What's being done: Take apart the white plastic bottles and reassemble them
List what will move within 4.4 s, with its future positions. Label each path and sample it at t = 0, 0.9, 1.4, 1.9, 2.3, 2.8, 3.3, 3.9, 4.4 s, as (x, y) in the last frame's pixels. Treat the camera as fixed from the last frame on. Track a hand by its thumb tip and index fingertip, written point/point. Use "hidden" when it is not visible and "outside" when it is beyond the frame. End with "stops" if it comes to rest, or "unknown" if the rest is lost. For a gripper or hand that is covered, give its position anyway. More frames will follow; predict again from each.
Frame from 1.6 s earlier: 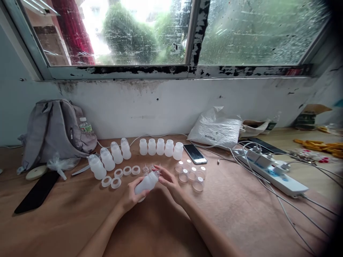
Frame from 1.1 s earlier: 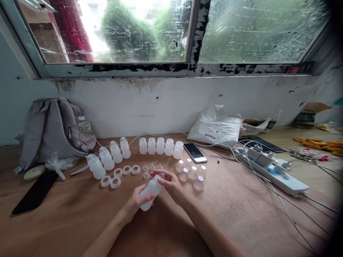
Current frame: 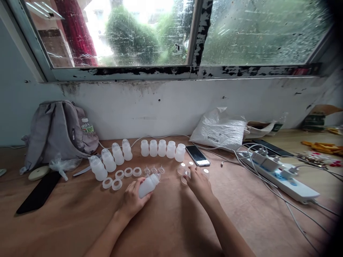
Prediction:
white plastic baby bottle: (147, 186) (149, 188) (148, 188) (152, 199) (152, 200) (154, 203) (155, 199) (152, 190) (152, 191)
white collar with clear nipple: (155, 178) (158, 180) (159, 180) (164, 196) (164, 197) (165, 199) (167, 196) (152, 182) (152, 184)
clear bottle cap: (185, 177) (165, 178) (163, 178) (170, 195) (169, 197) (170, 199) (171, 195) (152, 179) (152, 181)
left hand: (149, 193)/(146, 180) (149, 195)/(147, 181) (151, 194)/(149, 182) (153, 208)/(155, 190) (152, 210)/(155, 191) (154, 211)/(157, 195) (155, 208)/(157, 190) (155, 201)/(151, 182) (153, 187)/(155, 176)
right hand: (186, 174)/(187, 171) (167, 175)/(163, 169) (167, 176)/(163, 168) (168, 172)/(162, 185) (166, 174)/(161, 190) (164, 176)/(161, 193) (168, 171)/(161, 185) (172, 170)/(162, 173) (175, 169)/(170, 170)

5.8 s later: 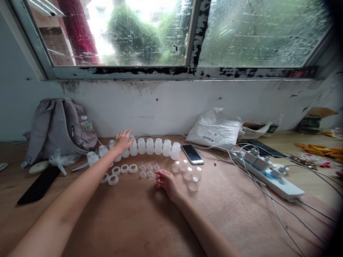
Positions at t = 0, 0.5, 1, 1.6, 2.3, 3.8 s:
white screw ring: (105, 178) (116, 181) (126, 182) (148, 174) (152, 180) (155, 183)
clear silicone nipple: (151, 174) (150, 174) (154, 175) (155, 179) (154, 180) (156, 183)
left hand: (133, 139)/(133, 133) (117, 178)/(115, 177) (125, 186)/(128, 176) (145, 172)/(149, 171) (150, 178)/(154, 174) (154, 187)/(158, 178)
right hand: (159, 171)/(156, 173) (151, 184)/(148, 176) (156, 180)/(152, 175) (157, 181)/(156, 180) (155, 181)/(155, 176) (156, 182)/(158, 182)

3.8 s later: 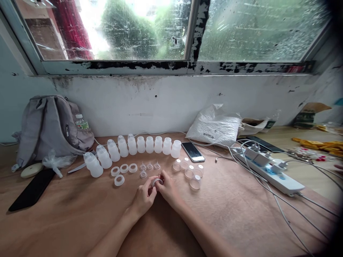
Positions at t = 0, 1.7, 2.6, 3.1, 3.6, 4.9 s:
white plastic baby bottle: (141, 145) (141, 144) (146, 180) (144, 179) (144, 180) (145, 186)
white screw ring: (157, 183) (162, 164) (157, 173) (154, 175) stops
clear silicone nipple: (158, 183) (163, 167) (162, 172) (159, 174) stops
left hand: (156, 187)/(159, 178) (141, 143)/(140, 142) (146, 184)/(145, 170) (143, 182)/(145, 172) (145, 184)/(147, 172) (149, 185)/(150, 183)
right hand: (158, 182)/(159, 181) (165, 170)/(164, 174) (167, 169)/(166, 170) (163, 172)/(163, 172) (162, 171)/(169, 182) (157, 180)/(153, 171)

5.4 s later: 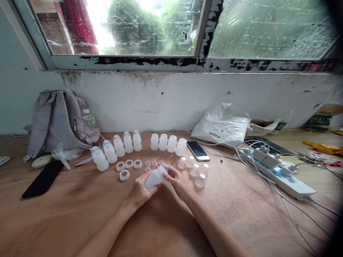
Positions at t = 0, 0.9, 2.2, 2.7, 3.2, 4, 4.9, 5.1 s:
white plastic baby bottle: (153, 179) (151, 178) (154, 181) (155, 186) (156, 178) (155, 176) (145, 142) (145, 142)
white screw ring: (162, 171) (160, 171) (164, 174) (164, 177) (162, 170) (154, 167) (144, 134) (145, 134)
clear silicone nipple: (165, 168) (163, 168) (168, 171) (169, 174) (166, 167) (154, 164) hidden hidden
clear bottle cap: (181, 163) (180, 164) (170, 170) (170, 174) (167, 167) (154, 164) (143, 131) (144, 131)
left hand: (158, 185)/(156, 171) (153, 183)/(152, 169) (157, 188)/(156, 175) (157, 192)/(158, 177) (156, 182)/(156, 168) (157, 172)/(153, 157) (147, 133)/(144, 130) (147, 133)/(145, 130)
right hand: (163, 173)/(159, 165) (177, 165)/(180, 156) (169, 168)/(168, 165) (168, 172)/(168, 171) (166, 170)/(167, 158) (170, 169)/(172, 158) (168, 167)/(168, 160) (167, 167)/(167, 159)

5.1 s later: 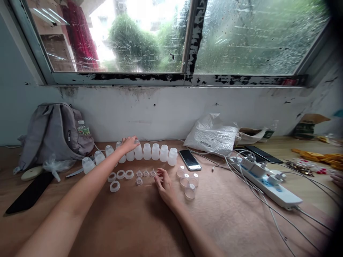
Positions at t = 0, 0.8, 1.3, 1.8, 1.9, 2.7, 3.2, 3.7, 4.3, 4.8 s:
white screw ring: (115, 186) (116, 185) (117, 184) (140, 180) (146, 182) (149, 190) (150, 190) (149, 189) (133, 179) (124, 174)
clear silicone nipple: (153, 173) (153, 173) (162, 178) (152, 186) (152, 186) (150, 191) (151, 191) (150, 189) (134, 181) (126, 174)
left hand: (139, 143)/(138, 140) (125, 179)/(126, 174) (119, 185)/(121, 182) (138, 179)/(138, 180) (143, 180)/(143, 179) (149, 200)/(149, 187) (148, 201)/(150, 188) (148, 194)/(151, 187) (132, 177)/(130, 178) (126, 174)/(126, 169)
right hand: (157, 177)/(157, 170) (152, 182)/(150, 174) (161, 179)/(160, 175) (154, 187)/(151, 187) (154, 187)/(151, 186) (151, 189)/(153, 189) (153, 189)/(155, 190) (152, 188)/(153, 188) (151, 172)/(151, 162) (148, 154)/(147, 153)

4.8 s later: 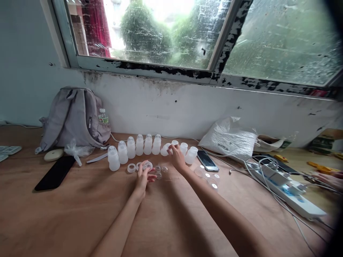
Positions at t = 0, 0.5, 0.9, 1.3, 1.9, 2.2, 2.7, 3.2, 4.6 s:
white plastic baby bottle: (166, 149) (178, 178) (169, 180) (169, 182) (171, 181) (171, 180) (171, 180) (171, 181) (164, 185)
white screw ring: (148, 166) (156, 169) (156, 174) (161, 174) (162, 175) (161, 174) (163, 174) (162, 176) (163, 171)
clear silicone nipple: (148, 167) (156, 170) (155, 175) (158, 173) (158, 173) (157, 172) (159, 172) (158, 174) (162, 163)
left hand: (150, 167)/(148, 162) (153, 167)/(154, 163) (156, 171)/(156, 165) (157, 169)/(158, 166) (157, 169)/(158, 169) (155, 170)/(154, 164) (158, 172)/(156, 165) (160, 172)/(156, 168) (167, 176)/(169, 174)
right hand: (169, 150)/(168, 148) (174, 173)/(181, 163) (168, 186)/(168, 171) (168, 187)/(170, 178) (171, 185)/(171, 173) (171, 184)/(171, 172) (171, 184)/(171, 172) (170, 186)/(170, 174) (176, 183)/(172, 184)

